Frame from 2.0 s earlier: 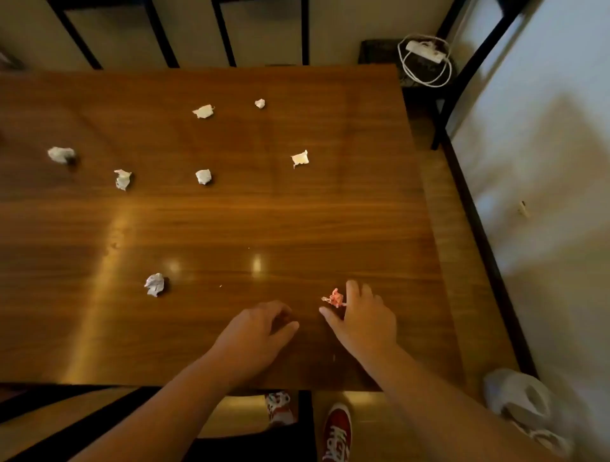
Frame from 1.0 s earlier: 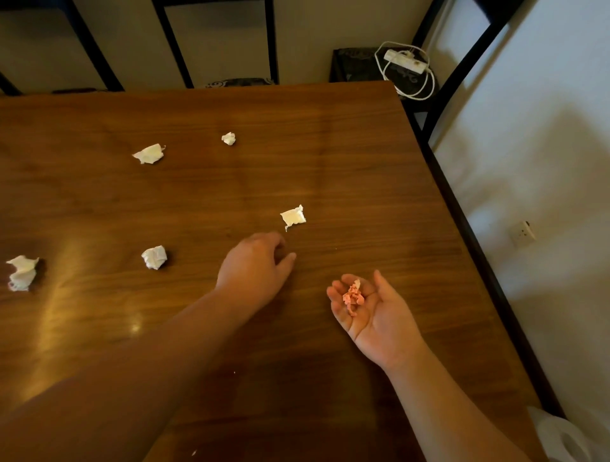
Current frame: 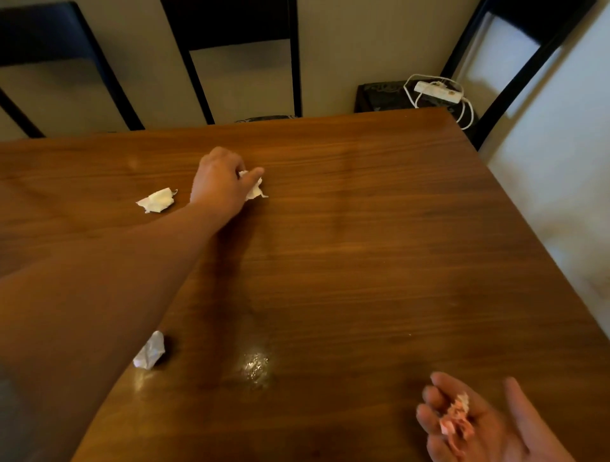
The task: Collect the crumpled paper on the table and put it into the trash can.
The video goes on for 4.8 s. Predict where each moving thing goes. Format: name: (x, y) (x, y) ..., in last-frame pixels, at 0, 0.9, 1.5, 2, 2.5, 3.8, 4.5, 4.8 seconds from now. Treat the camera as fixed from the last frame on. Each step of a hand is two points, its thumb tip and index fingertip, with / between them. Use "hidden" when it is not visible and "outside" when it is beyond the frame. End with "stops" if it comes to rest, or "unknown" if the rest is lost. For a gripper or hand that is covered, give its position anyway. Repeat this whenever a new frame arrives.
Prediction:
pink crumpled paper: (457, 421) outside hidden hidden hidden hidden hidden hidden
flat white paper scrap: (254, 188) (237, 253) hidden hidden hidden hidden hidden hidden
left hand: (261, 167)/(248, 175) (277, 237)/(256, 266) unknown
right hand: (469, 363)/(390, 348) (505, 415)/(433, 432) unknown

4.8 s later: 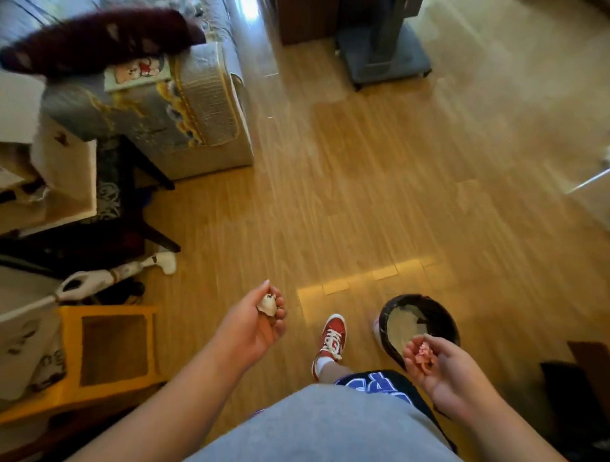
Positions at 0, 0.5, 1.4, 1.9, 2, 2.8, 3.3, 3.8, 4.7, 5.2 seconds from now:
pink crumpled paper: (425, 356) (413, 211) (525, 215) outside outside outside outside outside outside outside
flat white paper scrap: (268, 305) (284, 192) (487, 88) (551, 81) (570, 77) outside outside outside outside outside
left hand: (272, 283)/(277, 293) (291, 173)/(296, 176) (510, 75)/(513, 72) (576, 70)/(583, 68) (596, 68)/(603, 64) outside outside outside outside outside
right hand: (419, 337)/(409, 340) (412, 175)/(406, 175) (556, 181)/(548, 172) outside outside outside outside outside outside outside

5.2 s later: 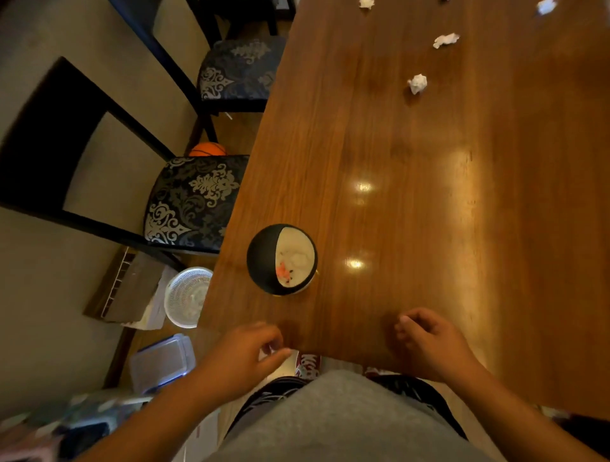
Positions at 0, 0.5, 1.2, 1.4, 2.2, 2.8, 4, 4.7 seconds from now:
left hand: (291, 350)/(284, 352) (297, 381)/(285, 382) outside outside outside outside outside outside
right hand: (402, 319)/(395, 324) outside outside outside outside outside outside outside

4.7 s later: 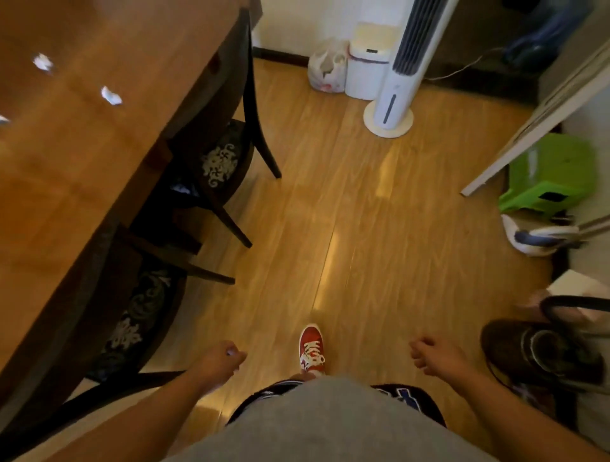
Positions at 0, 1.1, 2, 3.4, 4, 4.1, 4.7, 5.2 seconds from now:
white crumpled paper ball: (43, 63) (43, 63) (43, 63) (43, 63) (58, 56) (64, 57) (107, 44) (177, 20)
white crumpled paper ball: (112, 96) (112, 96) (112, 96) (112, 96) (73, 86) (73, 85) (93, 68) (166, 27)
left hand: (245, 353)/(238, 365) (278, 168)/(275, 176) (188, 17)/(187, 24) (112, 92)/(98, 99) (80, 88)/(65, 93) (78, 88)/(70, 92) (86, 77)/(90, 67) (155, 40)/(158, 28)
right hand: (412, 344)/(411, 352) (375, 115)/(379, 121) outside (47, 67)/(26, 59) (47, 51)/(48, 57) (52, 49)/(55, 60) (94, 36)/(98, 51) (161, 13)/(172, 29)

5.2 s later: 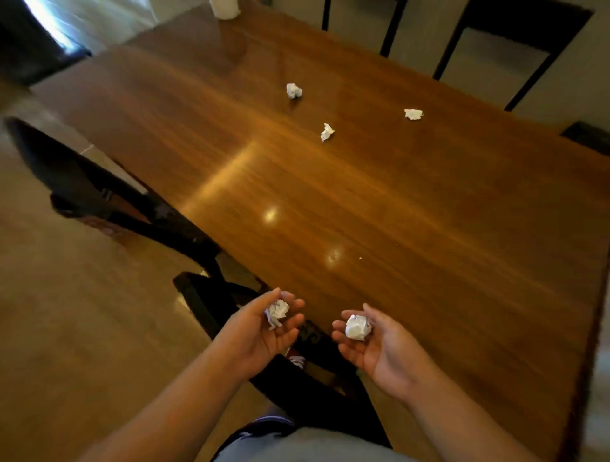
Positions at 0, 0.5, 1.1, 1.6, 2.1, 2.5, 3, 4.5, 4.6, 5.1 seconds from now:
white crumpled paper ball: (358, 327) (200, 441) outside outside outside outside outside outside outside outside
white crumpled paper ball: (276, 312) outside outside outside outside outside outside outside outside (35, 15)
left hand: (283, 292)/(295, 299) outside outside outside outside outside outside outside outside outside
right hand: (361, 306)/(339, 315) (187, 424)/(174, 441) outside outside outside outside outside outside outside outside

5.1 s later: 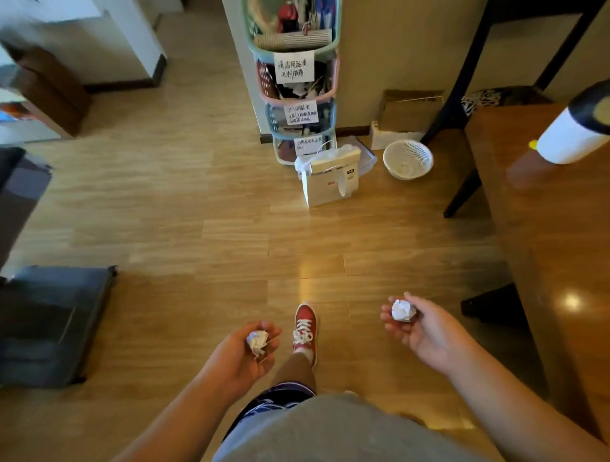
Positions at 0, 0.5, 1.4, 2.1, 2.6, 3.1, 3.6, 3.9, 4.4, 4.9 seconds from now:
white crumpled paper ball: (403, 311) (455, 260) outside hidden hidden hidden hidden hidden hidden hidden
white crumpled paper ball: (257, 343) (349, 191) (547, 106) outside hidden hidden hidden hidden hidden hidden
left hand: (266, 324)/(269, 326) (362, 183)/(366, 186) (565, 100)/(565, 110) outside outside (476, 169)/(467, 171) (459, 217)/(452, 210) (427, 307)/(419, 301) (408, 399)/(405, 389) outside
right hand: (402, 295)/(386, 301) (460, 248)/(444, 249) outside outside outside (546, 208)/(549, 207) (415, 310)/(410, 307) (309, 378)/(303, 368) outside outside

